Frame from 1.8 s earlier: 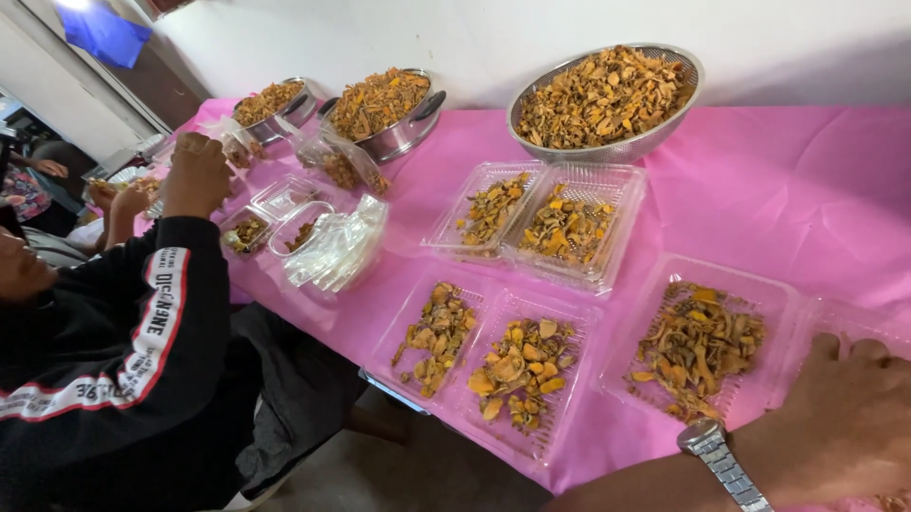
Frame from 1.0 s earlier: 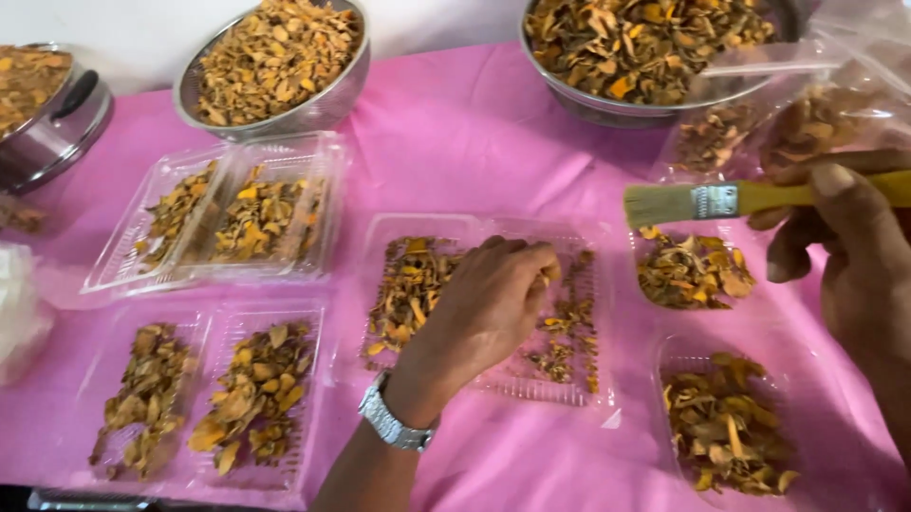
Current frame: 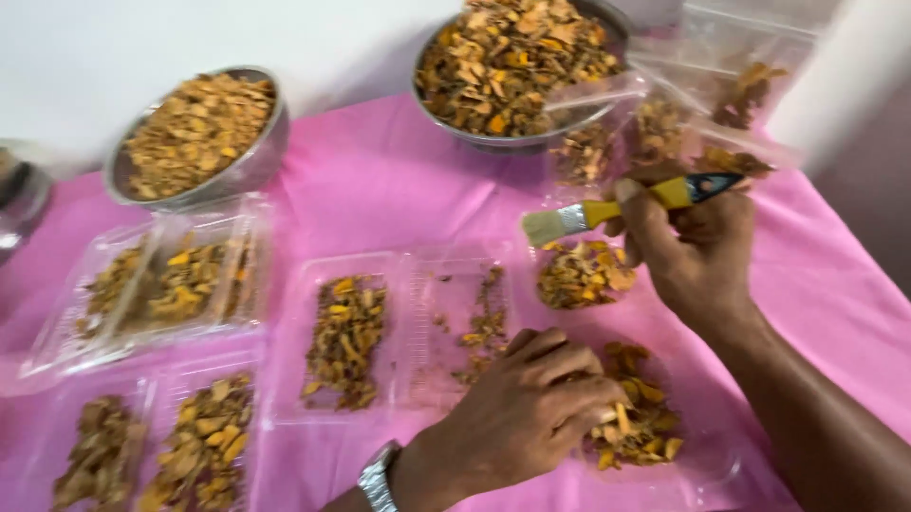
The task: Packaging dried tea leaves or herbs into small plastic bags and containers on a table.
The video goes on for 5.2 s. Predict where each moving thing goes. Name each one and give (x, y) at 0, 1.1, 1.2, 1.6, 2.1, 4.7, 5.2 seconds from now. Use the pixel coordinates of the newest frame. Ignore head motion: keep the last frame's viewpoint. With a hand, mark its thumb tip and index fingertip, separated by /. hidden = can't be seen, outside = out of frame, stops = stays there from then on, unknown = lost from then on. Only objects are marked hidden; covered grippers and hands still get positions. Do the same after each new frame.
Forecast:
yellow-handled paintbrush: (629, 205) (641, 207) (642, 205) (619, 190) (444, 354) (434, 348) (434, 348)
small clear zip bag: hidden hidden hidden hidden hidden (38, 443) outside
left hand: (608, 407)/(619, 393) (478, 343)/(480, 337) (473, 331)/(470, 332) (428, 260)/(425, 263) (420, 256)/(422, 244) outside outside
right hand: (627, 186)/(613, 197) (645, 189)/(628, 197) (647, 185)/(632, 195) (635, 193)/(621, 183) (469, 365)/(444, 349) unknown

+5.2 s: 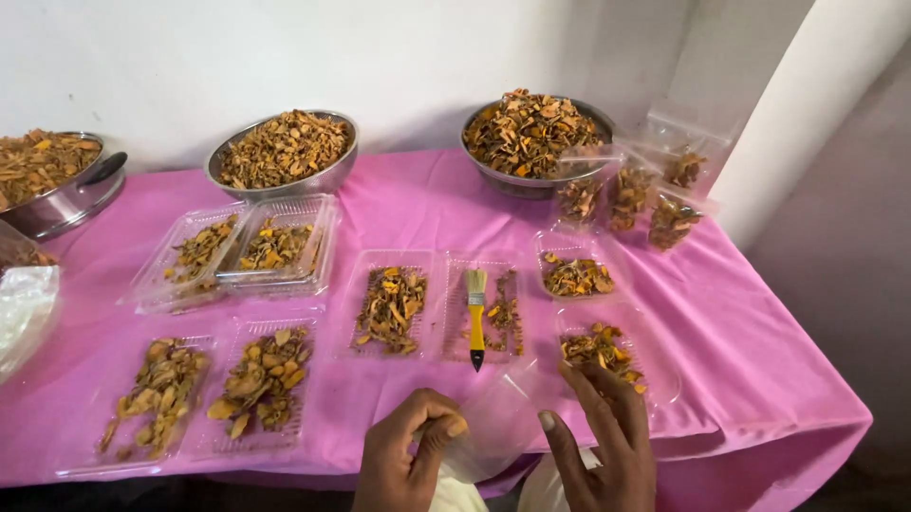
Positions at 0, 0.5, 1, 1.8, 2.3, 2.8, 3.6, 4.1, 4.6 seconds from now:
small clear zip bag: (495, 420) (499, 416) (507, 411) (497, 416) (501, 431) (503, 436) (504, 430) (509, 419) (519, 417)
left hand: (457, 419)/(460, 433) (464, 412)/(462, 423) (504, 407)/(506, 380) (517, 373)/(486, 381) (517, 391)/(500, 376) (511, 387)/(476, 404) (509, 391)/(471, 416) (512, 385)/(483, 406) (519, 400)/(500, 406)
right hand: (545, 420)/(562, 372) (537, 408)/(548, 390) (544, 385)/(546, 378) (521, 366)/(518, 361) (526, 383)/(528, 377) (521, 383)/(518, 380) (518, 382)/(517, 375) (520, 378)/(518, 372) (530, 400)/(521, 381)

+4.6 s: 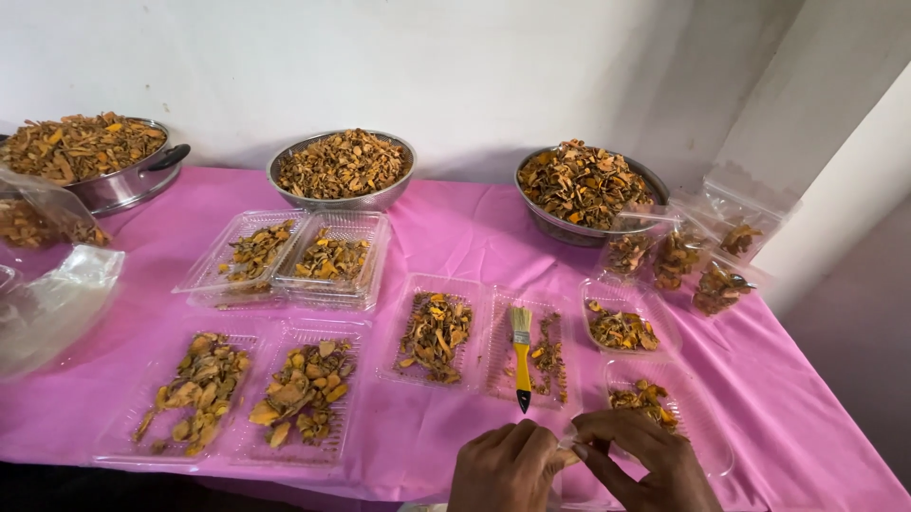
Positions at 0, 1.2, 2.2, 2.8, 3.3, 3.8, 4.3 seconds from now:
small clear zip bag: (567, 469) (580, 473) (638, 339) (581, 291) (573, 289) (571, 288) (585, 301)
pinch of dried herb slices: hidden hidden hidden hidden hidden (637, 407) (668, 308)
left hand: (565, 451)/(548, 455) outside/(595, 425) (655, 366)/(634, 322) (605, 307)/(587, 273) (599, 301)/(581, 277) (593, 303)/(580, 272) (609, 324)/(599, 282)
right hand: (580, 454)/(572, 432) outside/(595, 488) (621, 386)/(603, 360) (641, 454)/(615, 396) (641, 429)/(618, 400) (662, 415)/(632, 392) (685, 319)/(674, 284)

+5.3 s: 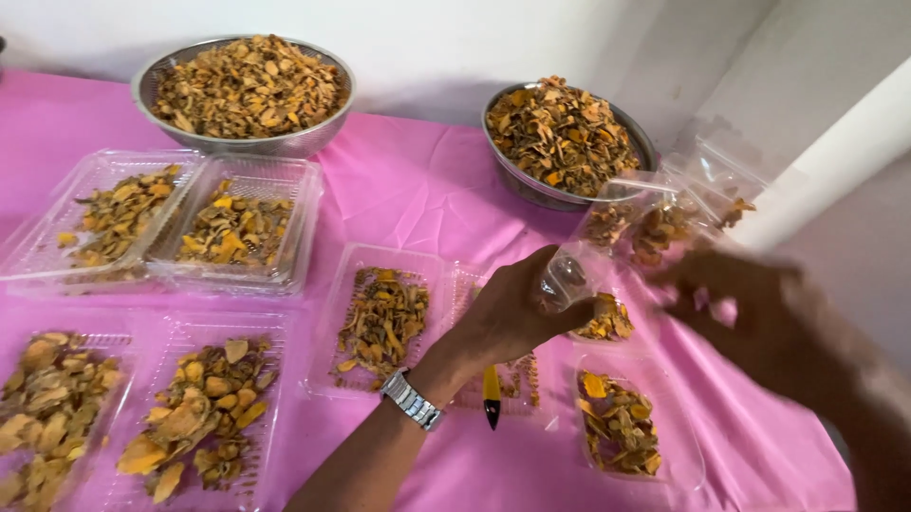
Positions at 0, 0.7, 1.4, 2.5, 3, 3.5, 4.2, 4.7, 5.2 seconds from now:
small clear zip bag: (564, 284) (563, 286) (572, 295) (576, 306) (555, 290) (561, 286) (567, 284) (572, 292) (563, 284)
pinch of dried herb slices: hidden (616, 410) (654, 338) (602, 283) (564, 264) (561, 261) (590, 263) hidden hidden
left hand: (601, 307)/(569, 245) (593, 315)/(576, 238) (610, 328)/(579, 266) (608, 335)/(593, 298) (585, 318)/(575, 276) (586, 313)/(574, 267) (591, 316)/(571, 260) (606, 324)/(590, 260) (600, 317)/(580, 242)
right hand: (658, 314)/(645, 288) (619, 427)/(606, 393) (667, 350)/(650, 310) (597, 293)/(591, 271) (569, 276)/(568, 253) (583, 270)/(572, 251) (612, 258)/(600, 255) (596, 260)/(575, 248) (623, 387)/(611, 365)

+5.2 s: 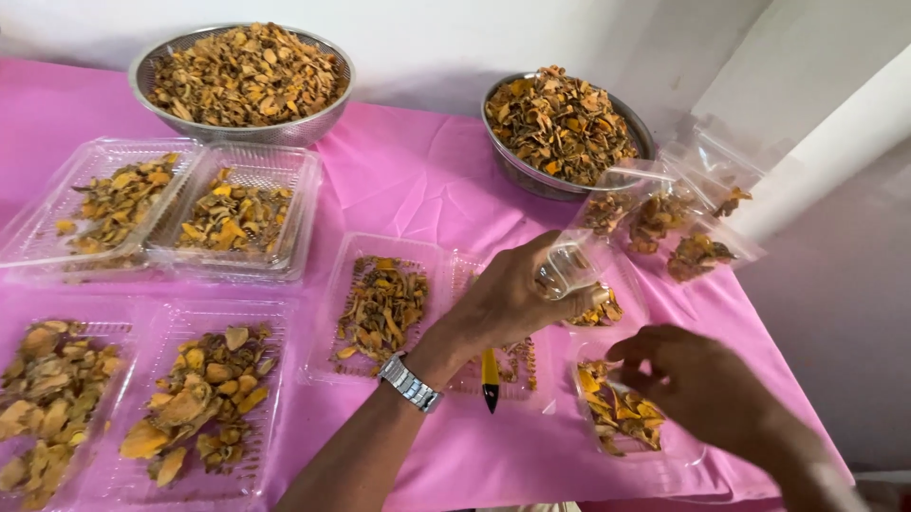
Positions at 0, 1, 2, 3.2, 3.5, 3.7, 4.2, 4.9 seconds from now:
small clear zip bag: (564, 272) (574, 288) (573, 285) (576, 293) (572, 280) (553, 253) (564, 266) (576, 283)
pinch of dried herb slices: (592, 374) (612, 251) hidden hidden hidden hidden hidden hidden
pinch of dried herb slices: hidden hidden hidden (628, 412) (628, 412) (628, 412) (639, 413) (656, 324)
left hand: (600, 303)/(581, 231) (606, 321)/(584, 265) (604, 322)/(587, 250) (607, 326)/(595, 289) (608, 310)/(589, 286) (593, 281)/(582, 229) (602, 293)/(593, 225) (611, 320)/(593, 293)
right hand: (622, 375)/(610, 354) (612, 271)/(621, 249) (600, 397)/(595, 380) (602, 277)/(613, 289) (641, 254)/(631, 242) (643, 372)/(630, 326) (627, 427)/(621, 393) (672, 326)/(668, 301)

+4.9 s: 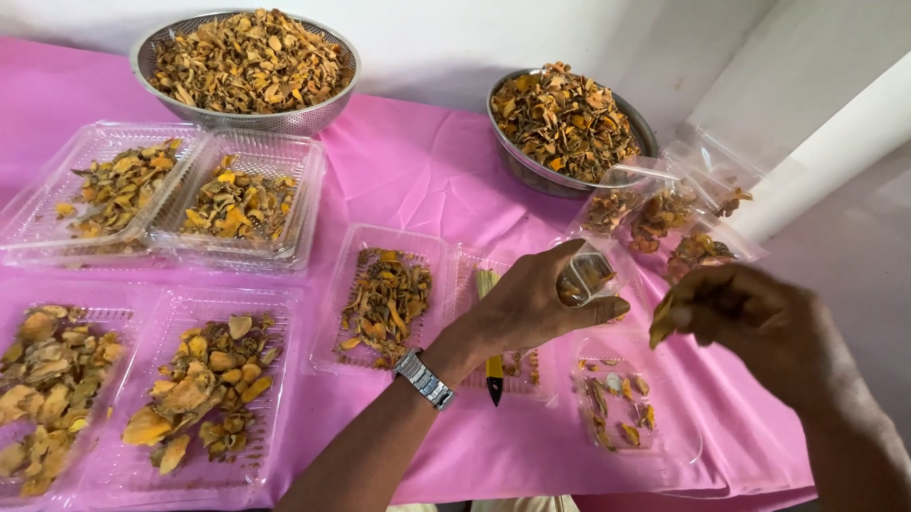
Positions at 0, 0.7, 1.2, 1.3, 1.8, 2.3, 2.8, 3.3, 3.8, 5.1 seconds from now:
pinch of dried herb slices: (665, 320) (603, 270) (610, 270) (606, 275) hidden hidden hidden hidden hidden hidden
left hand: (619, 316)/(600, 289) (617, 313)/(597, 282) (615, 313)/(599, 279) (616, 315)/(599, 281) (621, 308)/(600, 276) (617, 307)/(590, 230) (614, 305)/(589, 234) (610, 309)/(595, 246) (611, 325)/(601, 286) (613, 316)/(583, 242)
right hand: (676, 323)/(673, 298) (614, 273)/(615, 257) (624, 265)/(627, 253) (620, 268)/(619, 258) (632, 269)/(626, 236) (599, 439)/(600, 369) (601, 419)/(595, 401) (627, 398)/(623, 385) (622, 275)/(618, 269) (596, 431)/(594, 423)

